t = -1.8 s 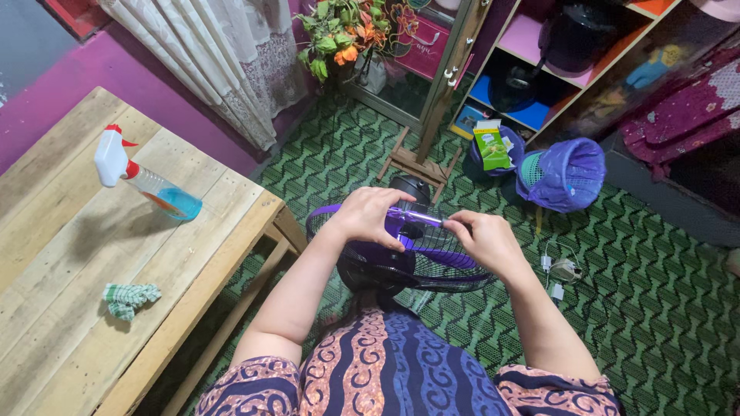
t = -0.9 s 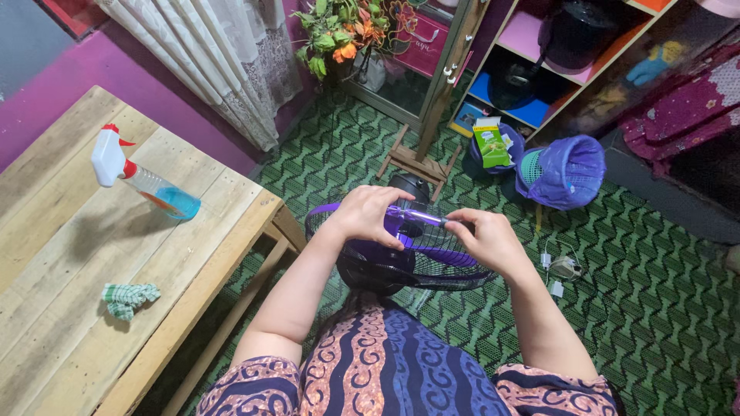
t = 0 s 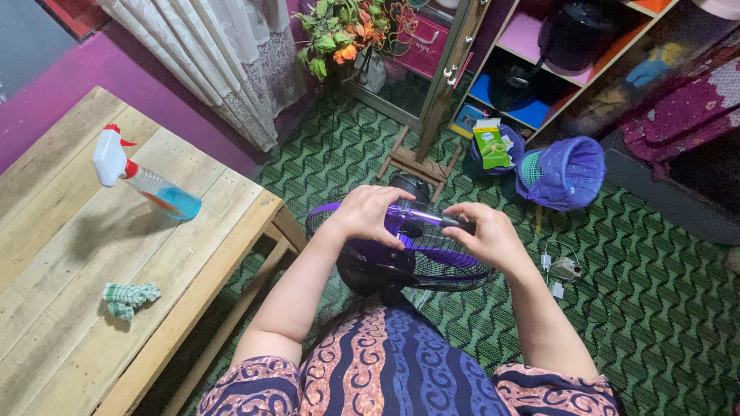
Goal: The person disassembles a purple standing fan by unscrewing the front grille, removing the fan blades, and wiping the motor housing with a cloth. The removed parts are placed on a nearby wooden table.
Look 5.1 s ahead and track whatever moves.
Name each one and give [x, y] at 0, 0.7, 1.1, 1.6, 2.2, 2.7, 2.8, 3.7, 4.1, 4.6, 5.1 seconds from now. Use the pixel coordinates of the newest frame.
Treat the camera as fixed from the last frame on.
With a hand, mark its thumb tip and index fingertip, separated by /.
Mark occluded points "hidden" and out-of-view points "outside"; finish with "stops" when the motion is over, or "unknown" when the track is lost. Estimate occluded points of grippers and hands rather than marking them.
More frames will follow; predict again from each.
left hand: [400, 249]/[411, 198] [399, 248]/[410, 197] [400, 248]/[410, 196] [400, 247]/[411, 196] [400, 247]/[411, 196] [399, 245]/[410, 195] [399, 245]/[410, 195] [388, 239]/[361, 216] [386, 240]/[370, 221] [388, 239]/[372, 227] [388, 237]/[373, 227]

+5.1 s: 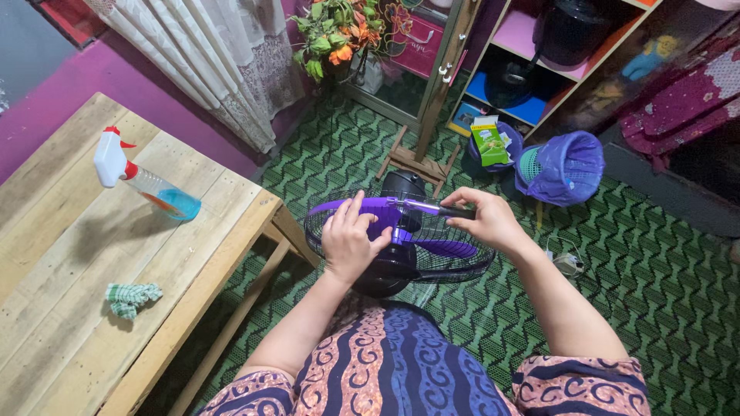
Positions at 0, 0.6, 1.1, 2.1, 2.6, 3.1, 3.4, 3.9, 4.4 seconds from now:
right hand: [447, 224]/[445, 203] [445, 218]/[444, 203] [449, 216]/[446, 204] [446, 217]/[443, 203] [445, 220]/[445, 200] [443, 221]/[443, 203] [444, 215]/[441, 206] [443, 215]/[438, 196] [449, 209]/[446, 198]

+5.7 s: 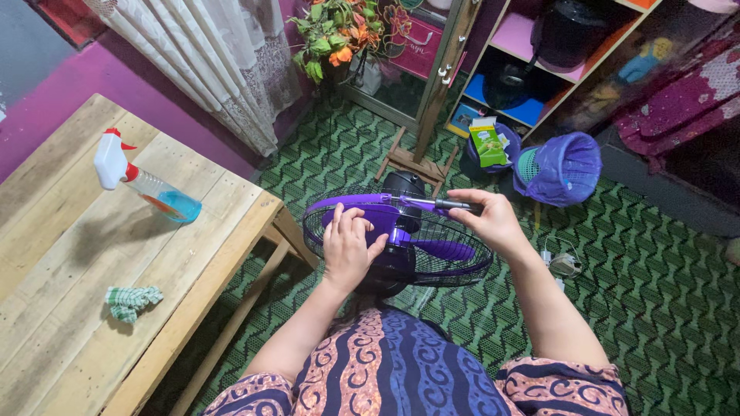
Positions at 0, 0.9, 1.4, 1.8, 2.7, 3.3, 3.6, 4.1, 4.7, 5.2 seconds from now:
black-handled screwdriver: [443, 203] [443, 208] [442, 210] [445, 212] [433, 242] [378, 260] [303, 272] [46, 367] outside [4, 341]
black wire front fan grille: [395, 255] [396, 255] [396, 256] [396, 256] [380, 279] [301, 314] [185, 336] outside outside outside
left hand: [384, 237]/[367, 227] [384, 237]/[367, 227] [385, 238]/[368, 229] [385, 240]/[367, 230] [364, 270]/[342, 261] [267, 331]/[233, 346] [82, 389]/[38, 406] outside outside outside
right hand: [455, 215]/[451, 198] [444, 217]/[444, 200] [442, 223]/[444, 201] [446, 226]/[444, 204] [432, 256]/[431, 253] [380, 280]/[368, 276] [291, 296]/[285, 294] outside/[30, 375] outside [1, 334]/outside

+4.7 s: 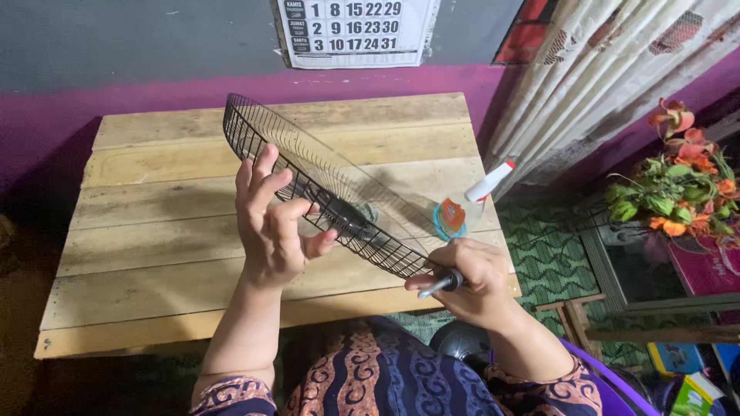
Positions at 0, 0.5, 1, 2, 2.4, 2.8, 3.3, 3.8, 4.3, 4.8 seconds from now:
black-handled screwdriver: [446, 281] [375, 252] [373, 274] [415, 270] [401, 265] [383, 274] [453, 339] outside outside outside
black wire front fan grille: [345, 217] [339, 169] [333, 180] [333, 185] [333, 193] stops
purple plastic grille ring: [584, 387] [584, 387] [584, 387] [584, 387] [584, 387] [584, 387] [584, 387] outside outside outside
green and white cloth: [362, 216] [362, 216] [362, 216] [433, 240] [412, 240] [417, 246] stops
left hand: [336, 230]/[303, 202] [313, 221]/[293, 213] [293, 238]/[278, 235] [297, 263]/[287, 255] [293, 292]/[299, 275] [334, 265]/[336, 259] [434, 303]/[445, 293] outside outside outside
right hand: [408, 284]/[435, 265] [374, 243]/[378, 235] [370, 263]/[371, 253] [416, 275]/[421, 261] [404, 271]/[404, 260] [385, 276]/[381, 264] [447, 339]/[453, 329] outside outside outside

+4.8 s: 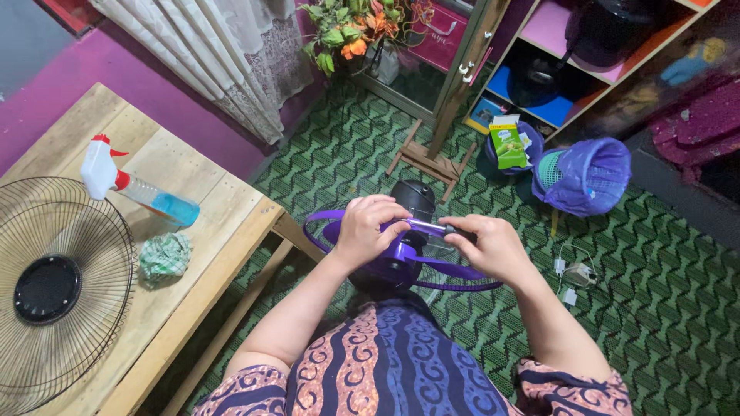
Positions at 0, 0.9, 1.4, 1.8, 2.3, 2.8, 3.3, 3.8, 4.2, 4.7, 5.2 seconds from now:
black-handled screwdriver: [449, 230] [452, 229] [451, 228] [451, 228] [451, 230] [451, 231] [452, 230] [449, 229] [466, 232] [477, 244] [462, 267]
purple plastic grille ring: [405, 250] [406, 250] [407, 251] [406, 252] [405, 254] [405, 254] [405, 254] [404, 254] [404, 254] [400, 256] [396, 274]
left hand: [408, 227]/[404, 216] [411, 230]/[406, 219] [411, 231]/[405, 219] [411, 231]/[405, 220] [410, 231]/[405, 220] [411, 233]/[406, 221] [411, 232]/[406, 220] [410, 230]/[405, 219] [412, 229]/[406, 217] [376, 222]/[380, 210] [368, 241]/[373, 231]
right hand: [446, 239]/[443, 221] [451, 239]/[459, 226] [452, 240]/[460, 222] [453, 235]/[457, 222] [452, 245]/[463, 225] [454, 244]/[459, 221] [453, 242]/[454, 223] [453, 235]/[447, 224] [457, 249]/[465, 218] [467, 248]/[468, 231] [467, 267]/[463, 253]

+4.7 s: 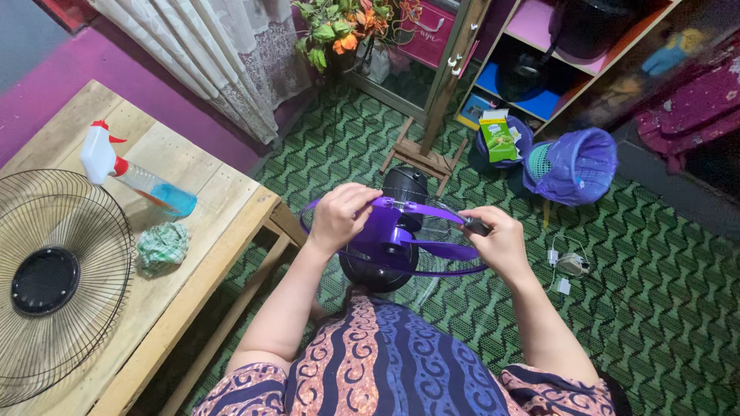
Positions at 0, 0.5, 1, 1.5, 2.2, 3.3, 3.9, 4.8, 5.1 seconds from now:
black-handled screwdriver: [471, 224] [456, 248] [435, 265] [316, 201] outside [124, 254] [116, 258] [146, 256] [146, 256]
purple plastic grille ring: [397, 237] [393, 253] [370, 268] [202, 263] outside [4, 308] stops
left hand: [372, 205]/[377, 192] [365, 223]/[370, 213] [315, 238]/[318, 231] [130, 368]/[98, 367] outside outside outside [338, 251]/[345, 240] [353, 233]/[345, 209]
right hand: [461, 229]/[462, 212] [462, 247]/[458, 233] [435, 251]/[434, 237] [313, 191]/[309, 177] [16, 232]/[3, 212] [164, 253]/[155, 229] [155, 263]/[144, 247] [392, 259]/[372, 255] [399, 255]/[375, 251]

